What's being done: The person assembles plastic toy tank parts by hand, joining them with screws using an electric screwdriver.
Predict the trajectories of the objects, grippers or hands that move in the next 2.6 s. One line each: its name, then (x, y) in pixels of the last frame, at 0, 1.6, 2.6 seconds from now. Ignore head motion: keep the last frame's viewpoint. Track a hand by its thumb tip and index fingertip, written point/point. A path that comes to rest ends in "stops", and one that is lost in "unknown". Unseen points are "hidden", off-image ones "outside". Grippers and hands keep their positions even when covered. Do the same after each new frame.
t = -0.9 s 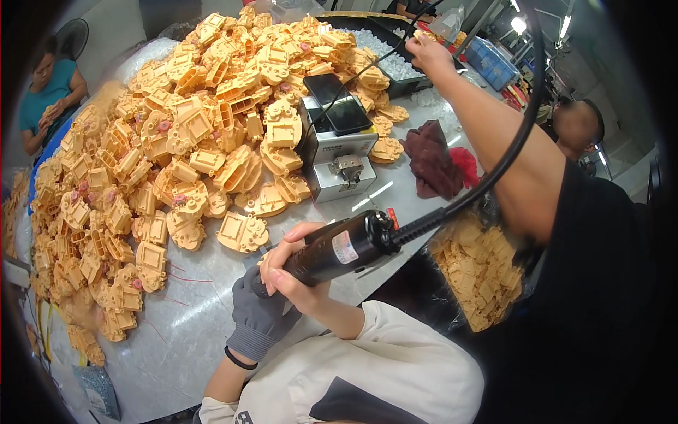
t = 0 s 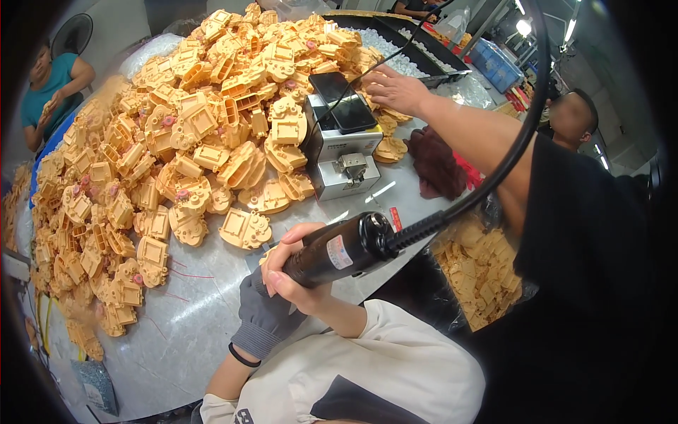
black electric screwdriver: (334, 251) (352, 251) (450, 173)
left hand: (301, 287)/(290, 261) (312, 305)/(306, 262) (301, 293)/(290, 252)
right hand: (269, 274)/(290, 235) (287, 270)/(309, 230) (425, 155)/(451, 142)

